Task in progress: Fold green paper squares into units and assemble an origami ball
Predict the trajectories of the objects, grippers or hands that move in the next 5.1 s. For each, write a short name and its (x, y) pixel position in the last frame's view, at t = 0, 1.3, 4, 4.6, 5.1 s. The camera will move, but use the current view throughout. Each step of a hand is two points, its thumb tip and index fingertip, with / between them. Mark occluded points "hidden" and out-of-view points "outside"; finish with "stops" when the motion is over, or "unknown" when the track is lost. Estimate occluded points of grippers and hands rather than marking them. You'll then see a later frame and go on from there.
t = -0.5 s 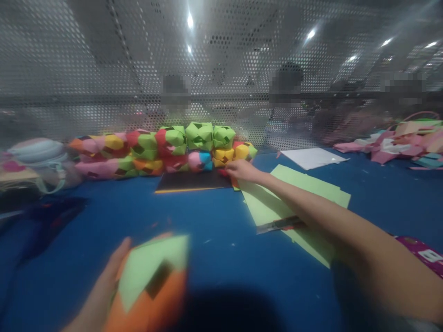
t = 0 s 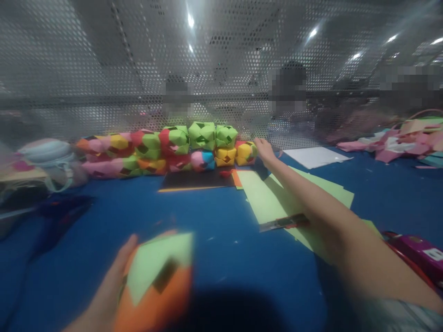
orange and green origami ball: (156, 281) (161, 290) (174, 284) (174, 274) (170, 281)
left hand: (142, 236)/(164, 236) (156, 235)/(180, 236) unknown

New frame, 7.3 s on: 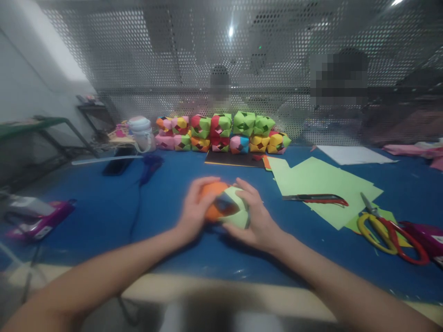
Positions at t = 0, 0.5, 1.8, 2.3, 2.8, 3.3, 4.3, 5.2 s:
orange and green origami ball: (224, 205) (224, 205) (229, 205) (228, 203) (234, 197) (229, 197) (228, 203) (232, 198)
left hand: (213, 193)/(215, 183) (214, 194)/(216, 183) (227, 202)/(224, 180) (217, 183)/(219, 179) (232, 194)/(223, 174) (227, 183)/(231, 179) (221, 180)/(226, 185) (235, 195)/(223, 174)
right hand: (224, 227)/(233, 192) (226, 224)/(229, 193) (229, 213)/(230, 181) (238, 198)/(234, 173) (251, 180)/(235, 175) (239, 195)/(241, 169) (237, 201)/(236, 175) unknown

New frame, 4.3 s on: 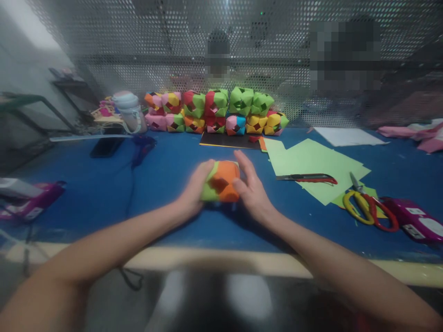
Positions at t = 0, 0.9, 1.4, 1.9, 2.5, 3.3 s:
left hand: (215, 159)/(220, 165) (228, 174)/(217, 154) (227, 170)/(215, 159) (213, 158)/(220, 159) (211, 156)/(223, 159) (217, 163)/(216, 160)

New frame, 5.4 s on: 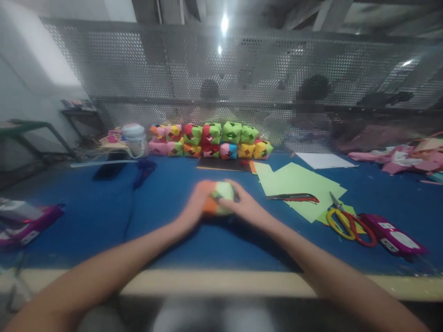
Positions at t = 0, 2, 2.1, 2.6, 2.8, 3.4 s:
orange and green origami ball: (218, 199) (263, 132) stops
right hand: (217, 201)/(222, 181) (272, 123)/(268, 130) (277, 122)/(273, 126) (234, 140)/(229, 135) (234, 141)/(230, 135) (240, 139)/(235, 135)

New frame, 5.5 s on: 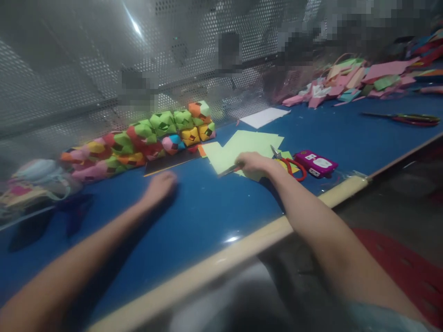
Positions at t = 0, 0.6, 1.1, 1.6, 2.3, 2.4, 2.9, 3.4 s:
light green paper strip: (219, 159) (219, 159) (223, 157) (227, 156) (232, 158) stops
red and black utility knife: (232, 170) (245, 144) (250, 150) (259, 155) stops
left hand: (174, 182)/(177, 182) (214, 152)/(212, 154) unknown
right hand: (247, 170)/(239, 171) (243, 150)/(248, 151) (251, 152)/(254, 151) (227, 165)/(230, 160) (236, 153)/(234, 153) (238, 152)/(235, 152) stops

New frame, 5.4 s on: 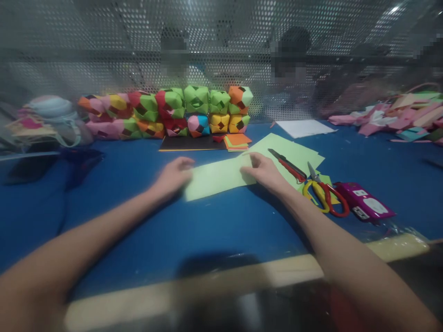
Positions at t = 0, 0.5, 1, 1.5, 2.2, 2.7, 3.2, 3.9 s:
light green paper strip: (219, 177) (226, 172) (219, 200) (221, 199) (239, 208) (237, 207) (235, 213) (235, 213)
right hand: (243, 169)/(243, 162) (252, 162)/(252, 158) (234, 177)/(235, 176) (228, 176)/(231, 174) (230, 179)/(230, 183) (234, 169)/(229, 168) (218, 200)/(216, 203) (217, 198)/(213, 196)

